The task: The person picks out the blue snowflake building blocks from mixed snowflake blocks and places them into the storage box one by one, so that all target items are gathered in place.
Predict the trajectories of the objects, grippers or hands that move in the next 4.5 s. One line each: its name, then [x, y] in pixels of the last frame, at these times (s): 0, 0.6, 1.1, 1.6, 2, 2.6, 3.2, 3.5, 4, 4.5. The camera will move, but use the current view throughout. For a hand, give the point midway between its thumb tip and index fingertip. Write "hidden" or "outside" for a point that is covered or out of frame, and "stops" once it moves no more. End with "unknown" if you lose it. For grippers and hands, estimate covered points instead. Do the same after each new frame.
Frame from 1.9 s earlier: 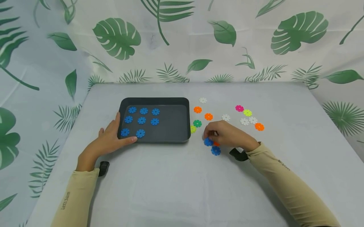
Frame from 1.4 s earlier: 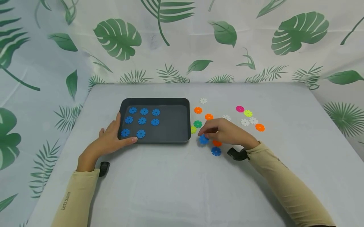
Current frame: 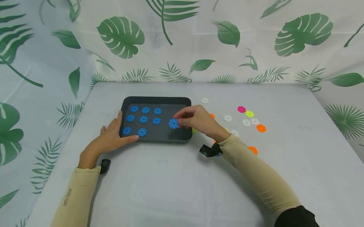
blue snowflake block: [173, 124] [160, 122] [154, 125] [154, 128] [156, 131] stops
right hand: [182, 121] [169, 119] [163, 122] [163, 126] [165, 128] [164, 129] [163, 129] [162, 125] [172, 121] [184, 118]

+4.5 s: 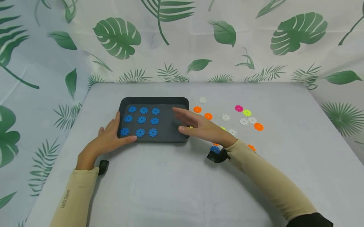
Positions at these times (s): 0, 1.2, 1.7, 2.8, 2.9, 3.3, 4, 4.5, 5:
blue snowflake block: [215, 150] [215, 150] [215, 150] [211, 149] [211, 149] [205, 150] [190, 136] [184, 122] [176, 112]
right hand: [182, 118] [206, 136] [213, 144] [216, 150] [216, 150] [210, 148] [197, 134] [192, 120] [185, 111]

